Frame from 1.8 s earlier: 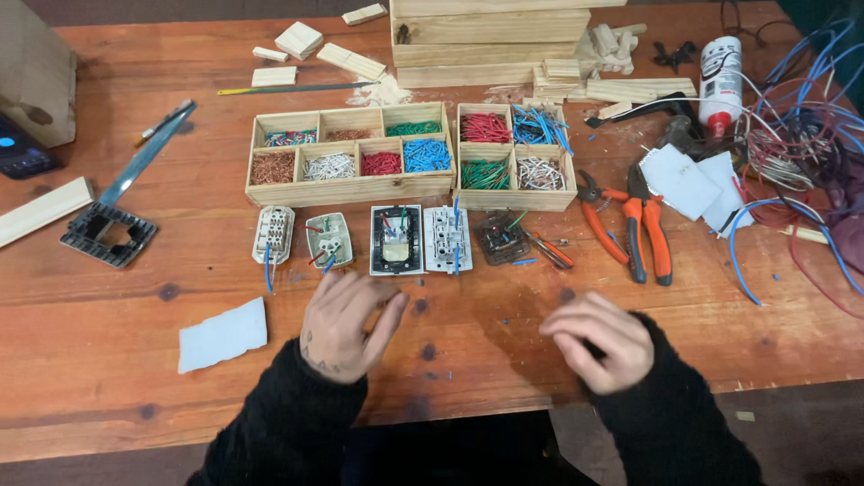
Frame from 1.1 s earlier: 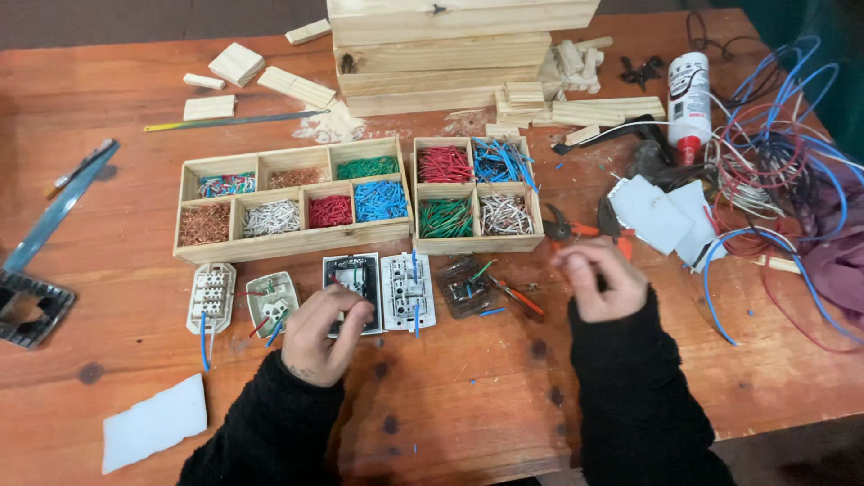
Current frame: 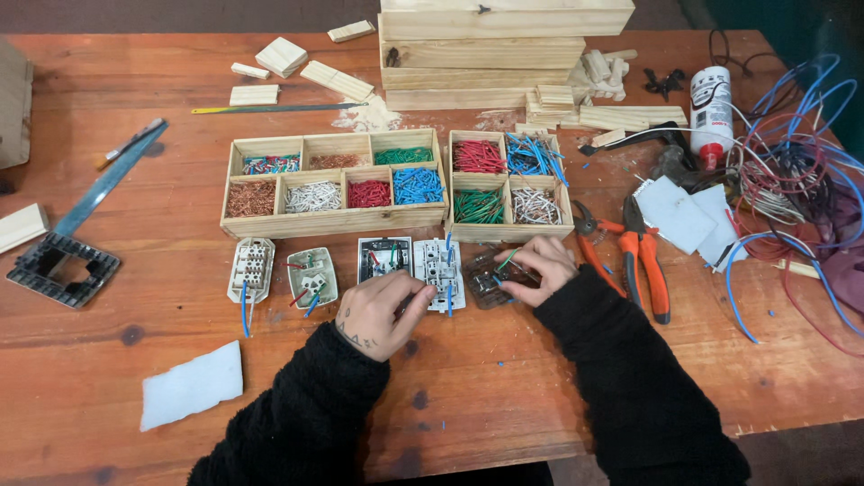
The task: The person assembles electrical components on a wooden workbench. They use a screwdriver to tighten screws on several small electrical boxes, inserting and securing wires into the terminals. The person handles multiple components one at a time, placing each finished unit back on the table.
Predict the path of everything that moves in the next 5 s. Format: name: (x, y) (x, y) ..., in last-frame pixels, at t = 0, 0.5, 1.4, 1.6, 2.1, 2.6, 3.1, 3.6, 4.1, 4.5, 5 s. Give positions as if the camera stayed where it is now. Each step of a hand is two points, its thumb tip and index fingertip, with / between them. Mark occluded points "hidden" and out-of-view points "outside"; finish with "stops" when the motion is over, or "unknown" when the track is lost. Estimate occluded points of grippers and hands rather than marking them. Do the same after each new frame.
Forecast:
clear dark plastic socket: (491, 277) (492, 278) (511, 360) (452, 402) (447, 400) (442, 397) (429, 386) (421, 382) (425, 385) (404, 380) (400, 383)
orange-handled screwdriver: (533, 280) (533, 280) (533, 280) (533, 280) (533, 280) (533, 280) (546, 324) (517, 374) (507, 383) (491, 382) (483, 395)
short green wire: (505, 263) (507, 265) (536, 354) (476, 395) (463, 384) (459, 387) (446, 376) (445, 379) (444, 385) (422, 393) (413, 377)
short blue wire: (495, 279) (489, 279) (518, 361) (456, 409) (445, 401) (441, 399) (424, 384) (420, 382) (416, 378) (394, 380) (387, 370)
left hand: (431, 289)/(423, 298) (402, 270)/(403, 286) (399, 357)/(398, 367) (456, 424)/(444, 380) (442, 402)/(432, 382) (440, 402)/(434, 376) (427, 385)/(423, 362) (436, 391)/(403, 344) (448, 415)/(412, 359) (428, 392)/(400, 347) (426, 386)/(388, 349)
right hand: (499, 286)/(499, 257) (503, 278)/(509, 265) (529, 358)/(532, 345) (469, 397)/(472, 384) (522, 302)/(517, 295) (569, 181)/(568, 168) (561, 335)/(563, 313) (558, 371)/(551, 356) (536, 382)/(531, 367) (531, 381)/(523, 365) (520, 394)/(514, 382)

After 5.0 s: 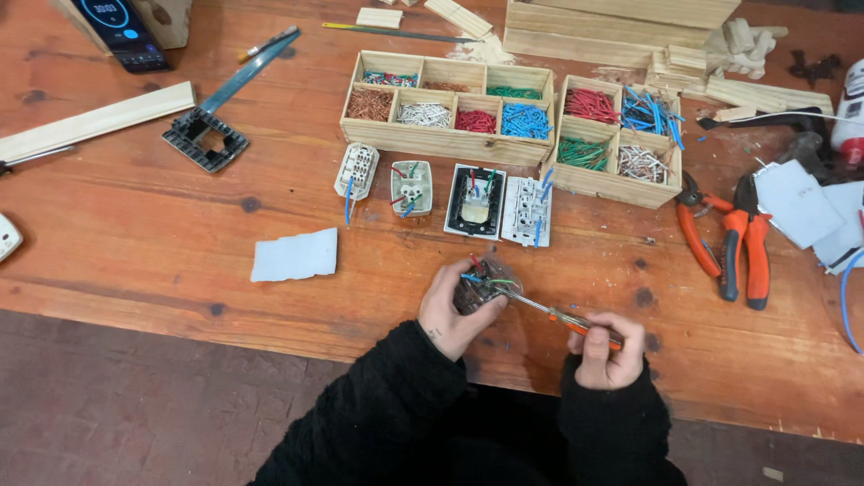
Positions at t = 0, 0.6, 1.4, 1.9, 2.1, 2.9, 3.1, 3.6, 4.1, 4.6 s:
orange-handled screwdriver: (562, 317) (567, 326) (562, 331) (558, 330) (554, 328) (550, 330) stops
short green wire: (502, 282) (502, 292) (496, 295) (494, 294) (495, 295) (495, 299) (493, 293) stops
right hand: (597, 328)/(591, 317) (582, 336)/(586, 332) (586, 339)/(582, 322) (568, 341)/(584, 326) (558, 333)/(555, 318) (555, 346)/(549, 325) (553, 337)/(548, 320) (550, 337)/(545, 320) (554, 347)/(554, 322) (553, 344)/(552, 319)

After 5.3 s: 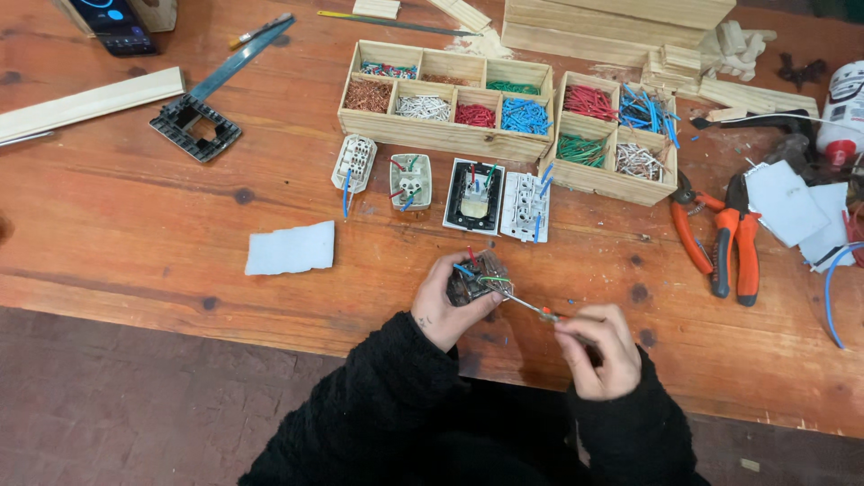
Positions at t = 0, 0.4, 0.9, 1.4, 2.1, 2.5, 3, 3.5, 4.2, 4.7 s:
clear dark plastic socket: (478, 279) (478, 281) (478, 280) (476, 279) (480, 281) (478, 278) (489, 283) (485, 281) (479, 269) (515, 295)
orange-handled screwdriver: (547, 315) (546, 317) (553, 314) (549, 321) (555, 322) (595, 314) hidden hidden hidden hidden
short green wire: (495, 279) (500, 286) (495, 281) (492, 279) (496, 288) (495, 288) (510, 301) (567, 247) hidden hidden
short blue wire: (464, 270) (470, 274) (464, 271) (461, 269) (466, 274) (464, 276) (488, 294) (487, 286) (480, 279) (529, 296)
left hand: (499, 299)/(470, 257) (503, 304)/(473, 258) (501, 300)/(468, 258) (498, 297)/(470, 253) (512, 306)/(488, 259) (501, 298)/(474, 250) (502, 303)/(490, 257) (502, 301)/(478, 253) (483, 285)/(449, 233) (522, 328)/(513, 267)
right hand: (562, 326)/(560, 322) (559, 313)/(549, 308) (581, 313)/(570, 306) (556, 328)/(558, 322) (583, 323)/(582, 314) (655, 331)/(649, 297) (515, 308)/(520, 300) (570, 255)/(575, 253) (515, 307)/(515, 280) (528, 267)/(525, 250)

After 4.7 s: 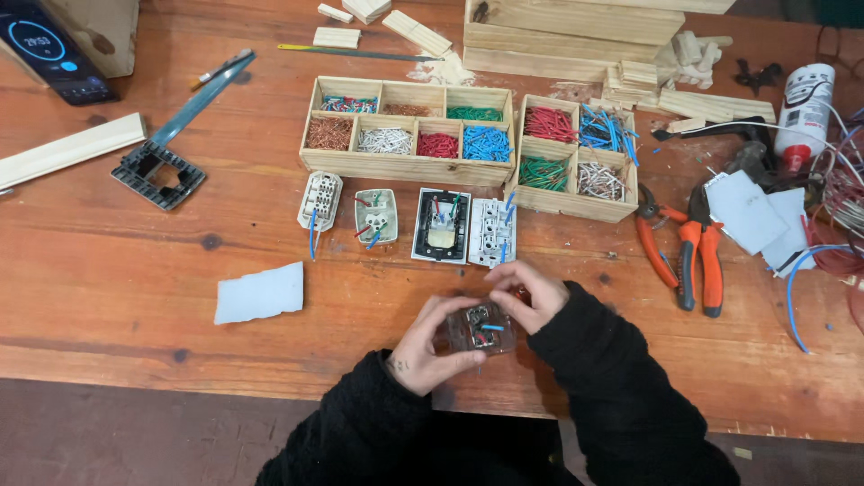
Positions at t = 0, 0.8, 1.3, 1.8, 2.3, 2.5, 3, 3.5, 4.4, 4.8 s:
clear dark plastic socket: (479, 328) (439, 304) (438, 312) (443, 314) (442, 308) (440, 310) (437, 307) (439, 307) (436, 306) (434, 301)
orange-handled screwdriver: hidden (541, 357) (502, 367) (503, 364) (493, 349) (495, 359) (499, 350) (497, 349) (490, 347) (486, 349)
short blue wire: (493, 328) (437, 296) (447, 312) (453, 312) (451, 300) (449, 302) (444, 296) (446, 298) (442, 301) (436, 292)
left hand: (488, 361)/(476, 300) (457, 321)/(432, 276) (459, 336)/(430, 286) (459, 339)/(439, 283) (459, 329)/(438, 281) (461, 328)/(439, 283) (457, 322)/(433, 280) (459, 323)/(436, 280) (458, 320)/(427, 275) (452, 314)/(424, 269)
right hand: (494, 296)/(491, 278) (548, 374)/(570, 360) (502, 374)/(503, 350) (506, 374)/(504, 354) (497, 364)/(497, 345) (489, 372)/(506, 353) (507, 371)/(506, 361) (504, 371)/(510, 352) (505, 350)/(487, 333) (488, 359)/(471, 350)

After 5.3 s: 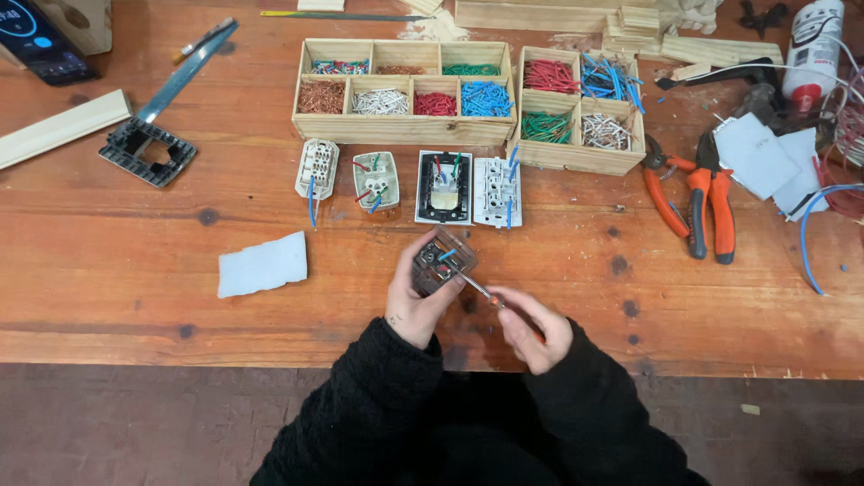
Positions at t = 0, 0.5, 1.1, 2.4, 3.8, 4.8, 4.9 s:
orange-handled screwdriver: (497, 302) (504, 307) (498, 308) (500, 299) (520, 290) (558, 294) (577, 321)
short blue wire: (447, 254) (447, 254) (448, 249) (452, 255) (463, 255) (460, 262) (466, 268)
left hand: (465, 279)/(430, 231) (463, 279)/(429, 232) (464, 277)/(433, 230) (468, 281)/(436, 233) (484, 287)/(453, 236) (468, 283)/(442, 230) (474, 286)/(453, 233)
right hand: (503, 312)/(490, 291) (538, 301)/(496, 278) (483, 325)/(481, 290) (518, 305)/(492, 282) (534, 305)/(536, 306) (604, 295)/(604, 273) (624, 284)/(614, 261)

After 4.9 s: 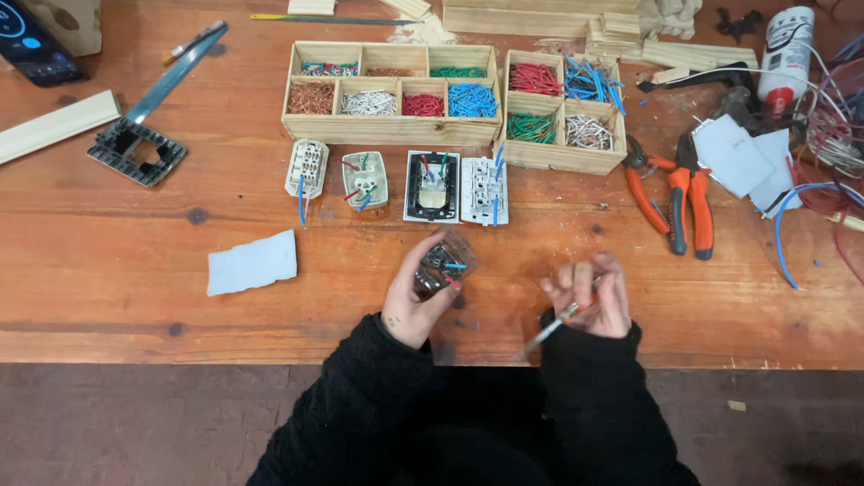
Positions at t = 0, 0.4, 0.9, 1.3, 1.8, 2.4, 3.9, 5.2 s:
clear dark plastic socket: (444, 265) (456, 280) (459, 281) (460, 276) (457, 276) (440, 268) (435, 269) (429, 269)
orange-handled screwdriver: (564, 317) (564, 300) (564, 277) (563, 258) (645, 75) (683, 91) (508, 296) (505, 293)
short blue wire: (456, 266) (471, 285) (477, 281) (513, 249) hidden hidden hidden hidden
left hand: (465, 283)/(444, 232) (474, 303)/(464, 246) (477, 304)/(470, 248) (476, 298)/(463, 241) (482, 310)/(446, 262) (465, 292)/(443, 262) (464, 290)/(441, 260) (458, 284)/(434, 258)
right hand: (609, 280)/(599, 258) (484, 296)/(478, 280) (488, 281)/(481, 278) (523, 250)/(521, 243) (620, 71)/(626, 77) (661, 80)/(666, 84) (546, 296)/(533, 289) (513, 296)/(510, 286)

